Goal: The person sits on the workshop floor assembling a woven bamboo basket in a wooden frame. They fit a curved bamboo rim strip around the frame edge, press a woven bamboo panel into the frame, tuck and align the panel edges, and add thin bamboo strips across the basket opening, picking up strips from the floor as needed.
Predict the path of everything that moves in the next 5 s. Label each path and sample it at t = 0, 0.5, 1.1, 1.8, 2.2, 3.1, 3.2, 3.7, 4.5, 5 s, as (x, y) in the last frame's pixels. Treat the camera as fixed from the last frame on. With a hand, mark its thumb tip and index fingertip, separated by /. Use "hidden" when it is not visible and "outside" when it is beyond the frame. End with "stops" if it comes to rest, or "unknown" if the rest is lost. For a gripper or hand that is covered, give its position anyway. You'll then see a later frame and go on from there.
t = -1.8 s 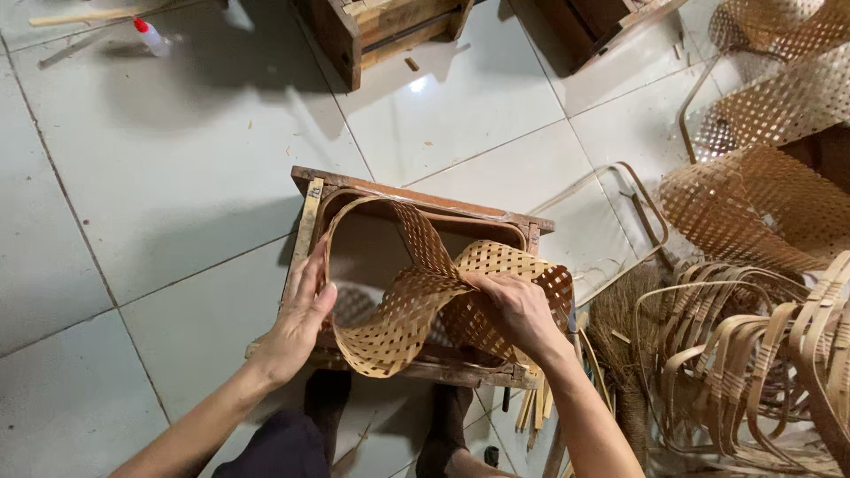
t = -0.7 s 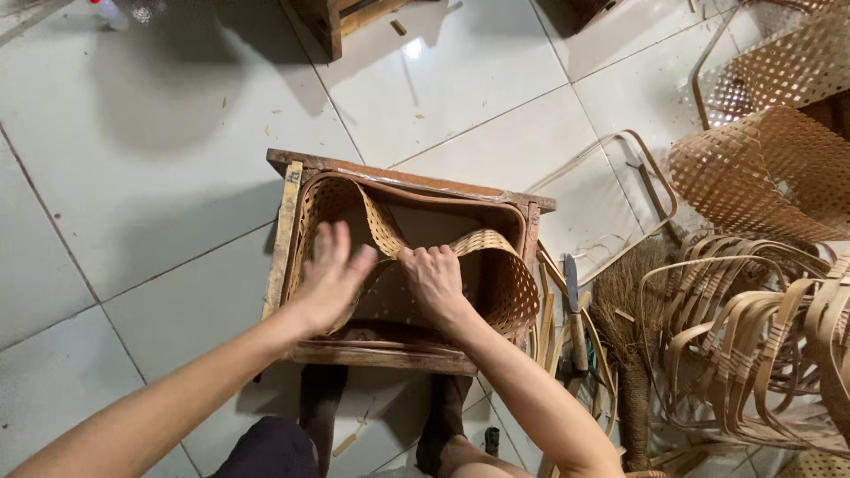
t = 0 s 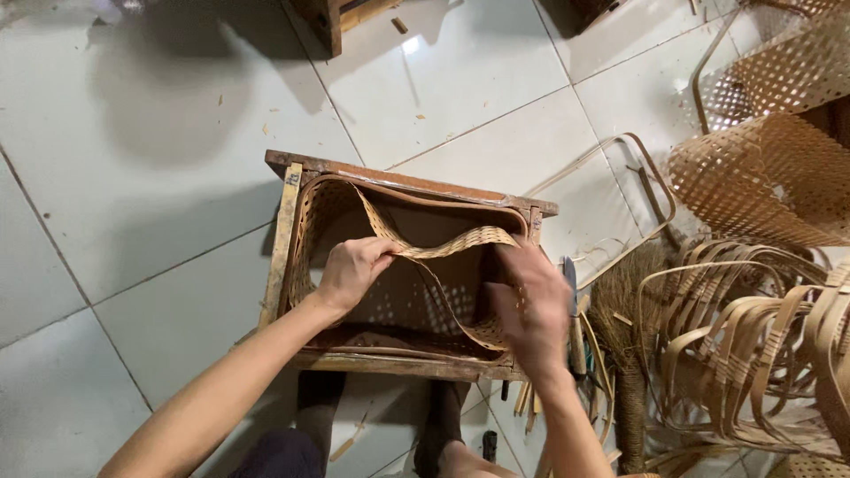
left hand: (392, 259)/(395, 248) (398, 265)/(393, 267) (412, 282)/(410, 263) (322, 185)/(318, 152) (316, 172)/(321, 156) (414, 385)/(428, 327) (415, 382)/(426, 328) (412, 379)/(417, 336) (426, 233)/(437, 179) (426, 238)/(434, 187)
right hand: (493, 284)/(502, 252) (495, 298)/(498, 270) (496, 292)/(505, 271) (458, 232)/(449, 209) (416, 209)/(416, 212) (439, 268)/(429, 255) (396, 297)/(384, 290) (384, 344)/(363, 325) (507, 232)/(523, 183) (490, 229)/(497, 193)

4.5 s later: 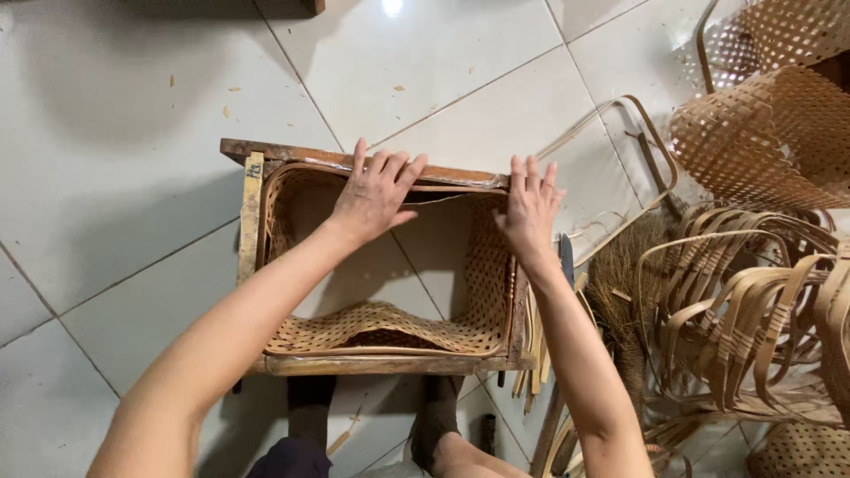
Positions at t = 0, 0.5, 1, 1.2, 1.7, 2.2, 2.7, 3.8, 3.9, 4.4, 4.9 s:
left hand: (413, 217)/(421, 157) (412, 223)/(418, 167) (387, 382)/(395, 331) (386, 383)/(391, 337) (385, 384)/(390, 345) (385, 385)/(389, 353) (421, 223)/(412, 163) (420, 192)/(414, 160) (421, 198)/(413, 162) (409, 207)/(407, 169) (411, 188)/(405, 171)
right hand: (500, 210)/(516, 156) (481, 209)/(488, 170) (369, 334)/(350, 316) (368, 334)/(347, 321) (363, 353)/(341, 331) (369, 329)/(359, 321) (425, 200)/(424, 176) (437, 182)/(439, 178) (440, 183)/(437, 177) (365, 235)/(361, 218) (366, 220)/(363, 203)

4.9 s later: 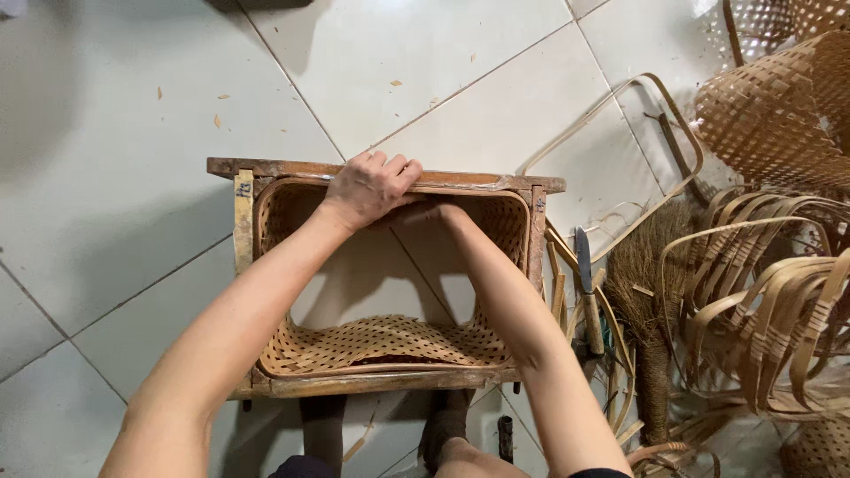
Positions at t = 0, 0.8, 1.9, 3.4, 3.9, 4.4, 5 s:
pale rectangular bamboo hoop: (614, 167) (614, 167) (614, 167) (614, 167) (614, 167) (645, 164) (458, 217)
left hand: (414, 185)/(407, 168) (384, 395)/(392, 352) (385, 381)/(384, 361) outside/(375, 456) outside/(401, 471) outside/(415, 443) (462, 343)/(494, 336)
right hand: (369, 220)/(366, 202) (378, 343)/(366, 329) (404, 379)/(403, 363) (507, 314)/(500, 289) (574, 253)/(574, 244) (600, 218)/(598, 214) (743, 375)/(716, 347)

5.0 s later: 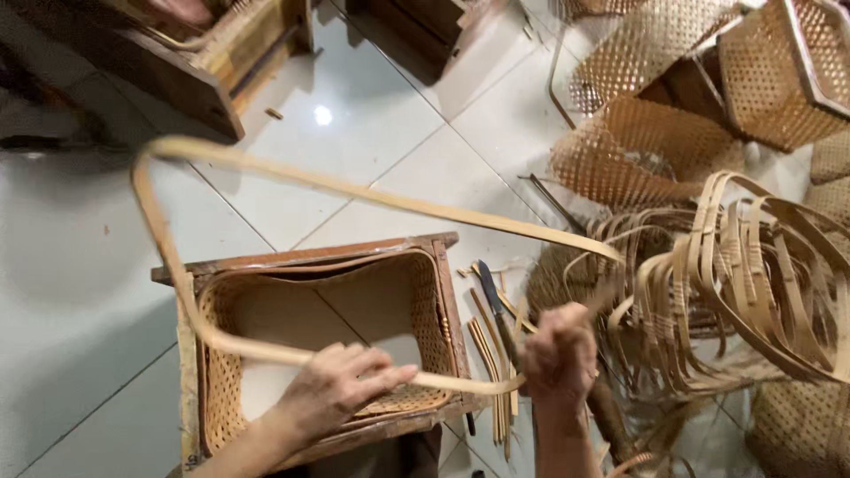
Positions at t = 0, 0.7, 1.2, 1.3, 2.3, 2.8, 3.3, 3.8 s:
pale rectangular bamboo hoop: (372, 276) (349, 332) (343, 335) (338, 334) (341, 336) (338, 333) stops
left hand: (393, 380)/(416, 365) (381, 401)/(390, 392) (381, 402)/(388, 393) (375, 400)/(383, 391) (397, 369)/(402, 342) (377, 322)/(383, 294) (308, 301)/(314, 279) (317, 293)/(321, 285)
right hand: (581, 334)/(560, 319) (399, 254)/(395, 246) (376, 261)/(376, 258) (383, 248)/(385, 244) (439, 290)/(425, 271) (440, 281)/(420, 261) (438, 328)/(418, 295) (431, 325)/(411, 294)

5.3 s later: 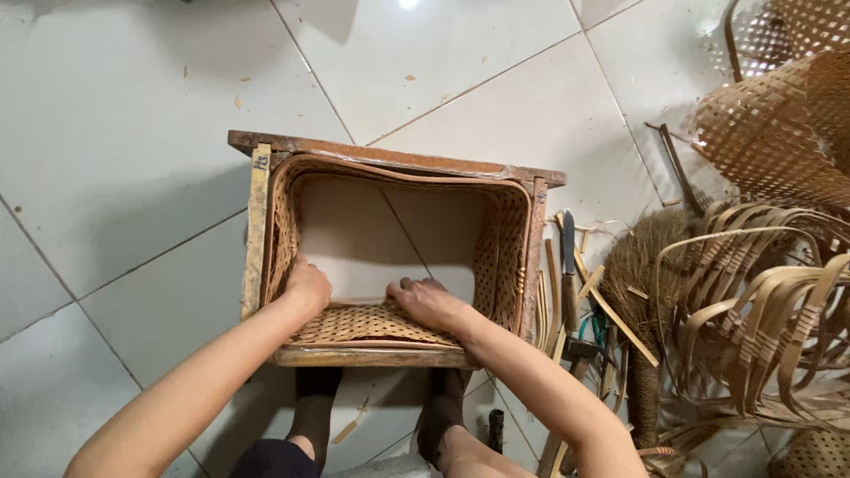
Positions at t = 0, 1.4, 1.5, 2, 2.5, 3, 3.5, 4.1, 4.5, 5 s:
left hand: (322, 292)/(317, 290) (371, 352)/(375, 339) (370, 352)/(375, 340) (376, 338)/(379, 327) (397, 165)/(408, 158) (393, 169)/(407, 157) (376, 202)/(395, 173) (368, 294)/(379, 276) (363, 295)/(371, 288) (367, 297)/(371, 293)
right hand: (391, 301)/(388, 293) (394, 352)/(387, 337) (396, 354)/(389, 335) (408, 336)/(397, 323) (436, 175)/(429, 163) (425, 172)/(434, 150) (445, 219)/(450, 182) outside outside outside

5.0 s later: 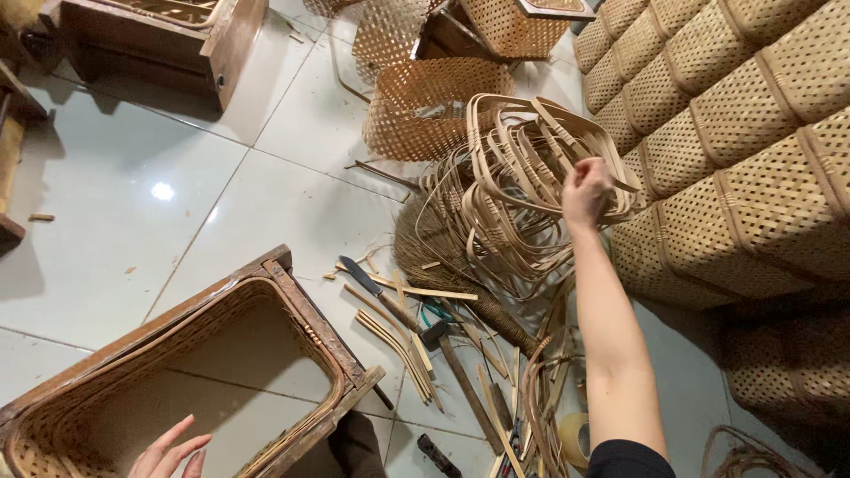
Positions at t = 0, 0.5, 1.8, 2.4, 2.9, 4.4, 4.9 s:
bamboo rim hoop with bound joint: (558, 159) (594, 146) (213, 333) (187, 354) (143, 370) (137, 373) (152, 359)
left hand: (209, 438)/(211, 433) (222, 438)/(226, 425) (47, 450)/(8, 440) (83, 475)/(40, 460) outside outside outside
right hand: (570, 171)/(580, 161) (576, 181)/(581, 176) (252, 448)/(196, 446) (259, 450)/(198, 461) (231, 463)/(193, 470) (209, 466)/(194, 461) (265, 247)/(278, 248)

